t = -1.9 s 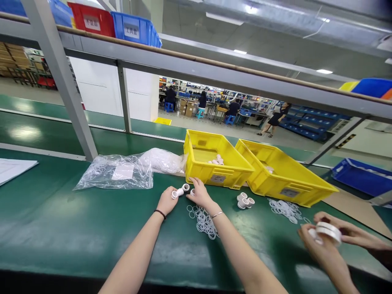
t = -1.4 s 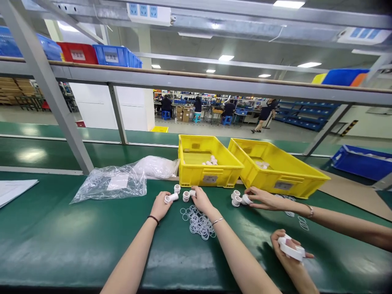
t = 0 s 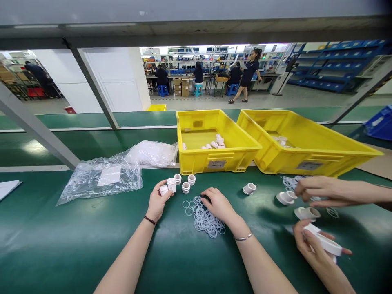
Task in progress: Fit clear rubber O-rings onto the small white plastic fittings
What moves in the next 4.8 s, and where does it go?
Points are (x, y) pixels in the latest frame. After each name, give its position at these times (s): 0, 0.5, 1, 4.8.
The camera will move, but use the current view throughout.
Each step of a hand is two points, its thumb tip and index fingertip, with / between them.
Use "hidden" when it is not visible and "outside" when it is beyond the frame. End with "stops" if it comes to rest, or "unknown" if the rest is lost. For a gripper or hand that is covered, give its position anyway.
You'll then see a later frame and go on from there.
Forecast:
small white plastic fitting: (164, 190) (170, 199) (165, 193) (196, 216)
small white plastic fitting: (171, 185) (181, 200) (174, 192) (174, 188)
left hand: (171, 190)/(167, 182) (175, 207)/(178, 195) (174, 190)/(171, 193) (199, 221)/(196, 212)
right hand: (203, 198)/(201, 196) (203, 198)/(200, 196) (204, 198)/(204, 201) (194, 202)/(193, 204)

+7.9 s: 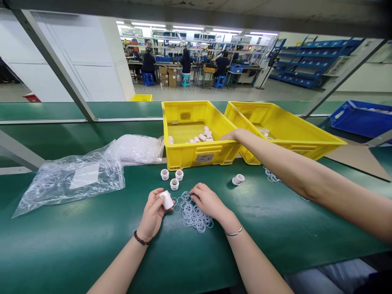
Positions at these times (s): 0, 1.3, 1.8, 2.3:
small white plastic fitting: (166, 200) (176, 213) (173, 209) (175, 209)
left hand: (164, 195)/(163, 191) (183, 219)/(180, 211) (172, 206)/(175, 203) (170, 203)/(172, 196)
right hand: (193, 197)/(189, 196) (179, 201)/(180, 202) (179, 202)/(179, 204) (176, 211)/(174, 202)

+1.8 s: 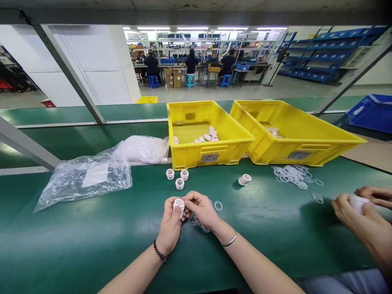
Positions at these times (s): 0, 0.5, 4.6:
small white plastic fitting: (179, 207) (180, 207) (230, 182)
small white plastic fitting: (179, 184) (179, 184) (179, 209)
right hand: (184, 201)/(184, 203) (181, 209)/(180, 200) unknown

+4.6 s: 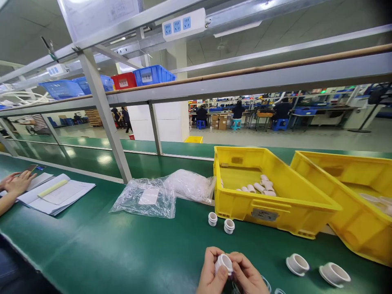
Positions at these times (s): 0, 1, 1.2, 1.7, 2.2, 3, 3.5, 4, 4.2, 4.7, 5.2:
small white plastic fitting: (224, 265) (270, 250) (269, 256) (275, 258) stops
small white plastic fitting: (213, 219) (213, 219) (213, 219) (212, 222) (214, 244) (229, 266) (229, 268) (231, 275) (233, 277) (221, 260) (222, 267)
left hand: (222, 266)/(223, 257) (217, 247)/(216, 233) (213, 235)/(214, 221) (212, 228)/(213, 222) (212, 236)/(210, 234) (236, 266)/(235, 265) (236, 270)/(235, 268) (239, 281)/(238, 278) (239, 288)/(242, 277) (221, 248)/(223, 256) (222, 251)/(225, 261)

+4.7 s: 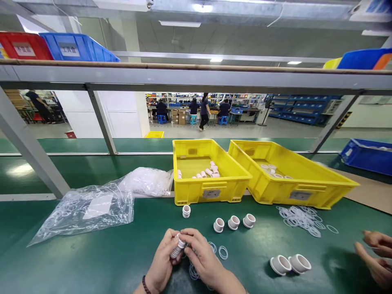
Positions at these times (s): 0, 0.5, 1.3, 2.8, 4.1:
small white plastic fitting: (178, 247) (179, 252) (179, 248) (206, 221) (226, 217)
left hand: (178, 236)/(180, 241) (179, 237)/(182, 245) (176, 237)/(180, 241) (180, 236)/(180, 231) (187, 215)/(190, 208)
right hand: (188, 249)/(179, 240) (187, 252)/(181, 244) (188, 248)/(183, 248) (210, 224)/(208, 216) (185, 262)/(186, 252)

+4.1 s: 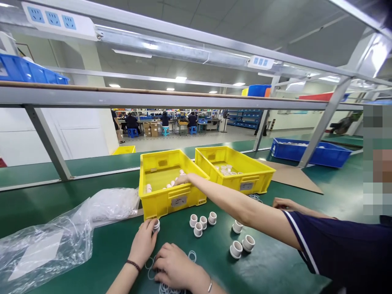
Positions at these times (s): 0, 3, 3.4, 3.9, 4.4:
small white plastic fitting: (156, 226) (149, 263) (146, 259) (153, 251) (179, 232)
clear rubber O-ring: hidden (152, 256) (150, 253) (155, 249) hidden
left hand: (155, 229)/(159, 220) (148, 254)/(152, 251) (146, 253)/(149, 251) (145, 254)/(145, 242) (150, 254)/(143, 238)
right hand: (153, 281)/(155, 269) (157, 248)/(158, 250) (153, 250)/(155, 250) (151, 258)/(154, 248) (180, 230)/(180, 228)

